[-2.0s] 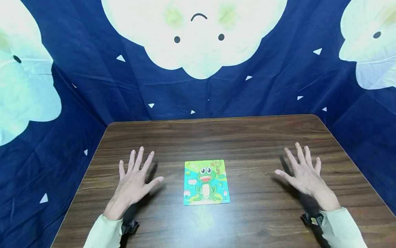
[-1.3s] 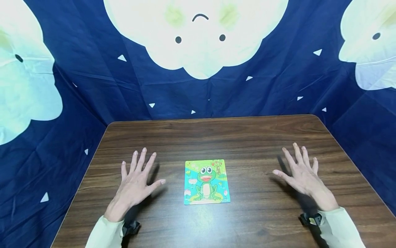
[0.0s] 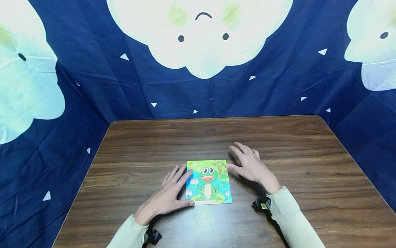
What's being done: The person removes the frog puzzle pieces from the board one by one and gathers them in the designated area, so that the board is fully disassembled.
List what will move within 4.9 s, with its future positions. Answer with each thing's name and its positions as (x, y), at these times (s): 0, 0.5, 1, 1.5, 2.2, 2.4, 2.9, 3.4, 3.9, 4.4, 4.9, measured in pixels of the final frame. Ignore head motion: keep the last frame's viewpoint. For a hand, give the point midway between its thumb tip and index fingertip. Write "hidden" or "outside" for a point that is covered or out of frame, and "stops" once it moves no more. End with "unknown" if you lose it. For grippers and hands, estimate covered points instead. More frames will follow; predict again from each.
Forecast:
right hand: (223, 156) (199, 162) (191, 166) (188, 167) (186, 168) (186, 168) (186, 168) (186, 168) (185, 168) (188, 169) (190, 171)

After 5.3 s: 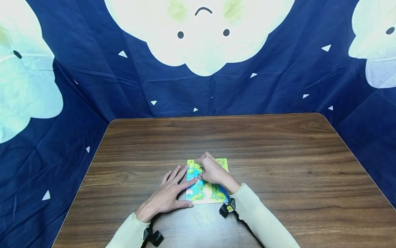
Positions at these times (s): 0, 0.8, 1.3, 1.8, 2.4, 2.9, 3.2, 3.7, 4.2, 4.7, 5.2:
green and blue corner puzzle piece: (195, 167) (198, 167) (208, 165) (219, 165) (232, 165) (241, 163) (246, 163) stops
right hand: (191, 170) (192, 170) (202, 168) (213, 169) (226, 169) (236, 166) (241, 165) (244, 165) stops

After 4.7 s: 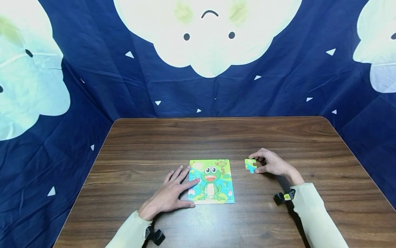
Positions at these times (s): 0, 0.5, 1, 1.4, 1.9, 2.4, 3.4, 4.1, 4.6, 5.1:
right hand: (247, 165) (248, 164) (239, 160) (224, 161) (209, 164) (199, 168) (195, 172) stops

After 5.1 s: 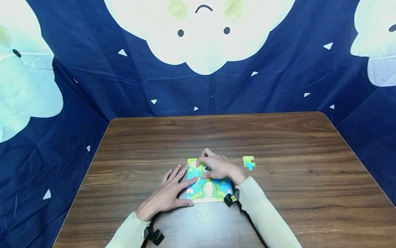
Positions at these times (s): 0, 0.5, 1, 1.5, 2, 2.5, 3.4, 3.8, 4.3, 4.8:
frog eyes puzzle piece: (206, 167) (206, 167) (206, 166) (207, 166) (208, 166) (209, 166) (215, 165) (225, 164) (238, 163) (250, 162)
right hand: (193, 173) (193, 173) (193, 172) (194, 170) (196, 167) (196, 168) (203, 167) (213, 167) (227, 164) (239, 163)

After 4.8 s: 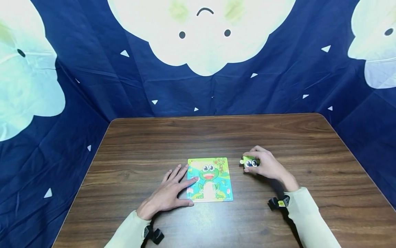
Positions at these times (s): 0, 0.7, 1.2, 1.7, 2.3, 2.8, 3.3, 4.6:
frog eyes puzzle piece: (250, 162) (264, 161) (269, 161) stops
right hand: (239, 163) (253, 162) (259, 162) (259, 163) (259, 163) (259, 162) (255, 157) (217, 162)

